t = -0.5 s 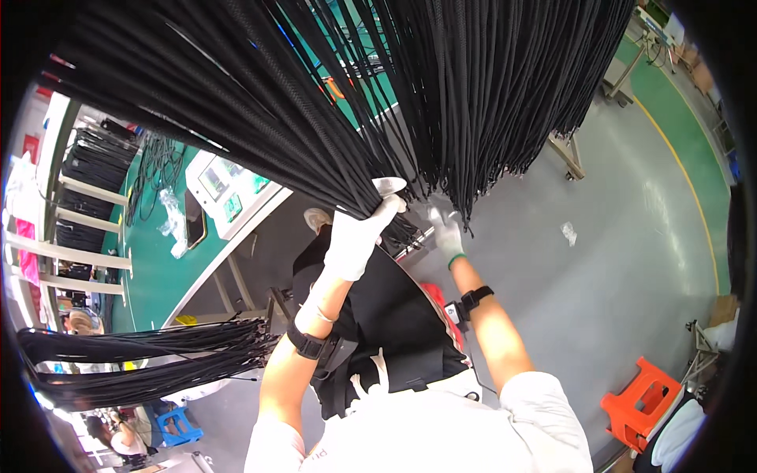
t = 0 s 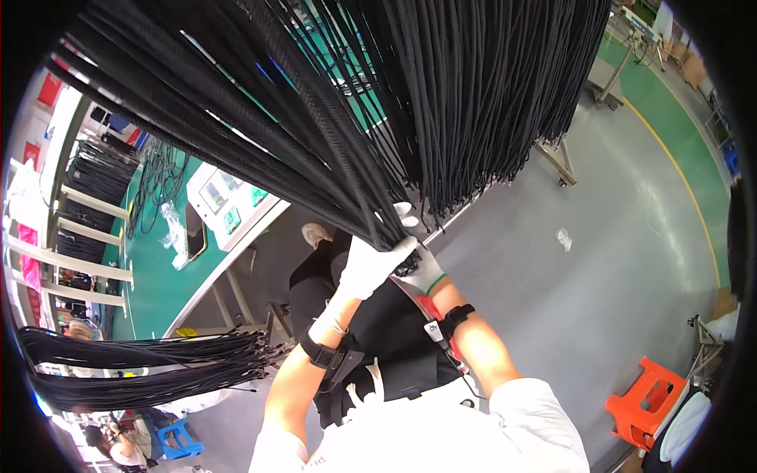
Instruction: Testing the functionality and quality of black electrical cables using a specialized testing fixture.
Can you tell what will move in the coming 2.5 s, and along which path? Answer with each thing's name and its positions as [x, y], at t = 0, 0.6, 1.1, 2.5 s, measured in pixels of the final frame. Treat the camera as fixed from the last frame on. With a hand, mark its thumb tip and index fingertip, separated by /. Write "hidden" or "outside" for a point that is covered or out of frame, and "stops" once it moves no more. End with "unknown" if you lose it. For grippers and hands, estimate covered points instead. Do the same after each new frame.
bunch of black cables: [266, 124] [277, 101] [331, 81] [481, 15]
left hand: [408, 238]/[407, 211] [409, 240]/[412, 223] [416, 233]/[419, 220] [455, 228]/[447, 211]
right hand: [405, 244]/[390, 242] [440, 238]/[434, 233] [418, 253]/[413, 244] [263, 133]/[263, 95]

